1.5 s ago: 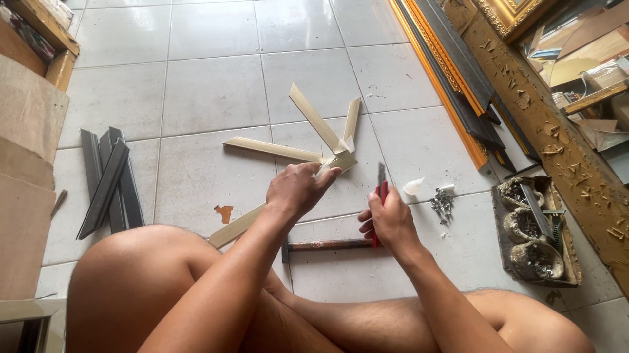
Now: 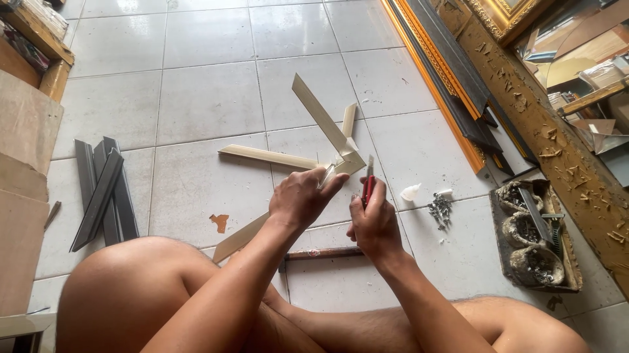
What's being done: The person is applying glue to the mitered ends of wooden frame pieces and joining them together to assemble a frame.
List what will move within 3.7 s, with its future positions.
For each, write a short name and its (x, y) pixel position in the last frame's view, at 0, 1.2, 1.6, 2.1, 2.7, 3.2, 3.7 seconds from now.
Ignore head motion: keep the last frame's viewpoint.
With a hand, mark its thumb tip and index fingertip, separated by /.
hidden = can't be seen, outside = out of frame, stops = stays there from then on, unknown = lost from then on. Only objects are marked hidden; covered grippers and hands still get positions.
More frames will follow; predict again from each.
cream L-shaped frame piece: (349, 162) (349, 162) (348, 158) (353, 175) (361, 174) (358, 175) (333, 169)
red utility knife: (368, 188) (365, 190) (361, 198) (347, 233) (357, 235) stops
left hand: (344, 173)/(321, 193) (343, 173)/(320, 191) (341, 171)/(321, 192) (345, 182)/(328, 196) (350, 184)/(335, 196) (345, 191)/(346, 172) (336, 163)/(317, 198)
right hand: (357, 198)/(362, 185) (354, 199)/(357, 185) (360, 208)/(362, 198) (349, 243)/(352, 239) (388, 173)/(384, 179) (359, 183)/(358, 176) (359, 246)/(359, 235)

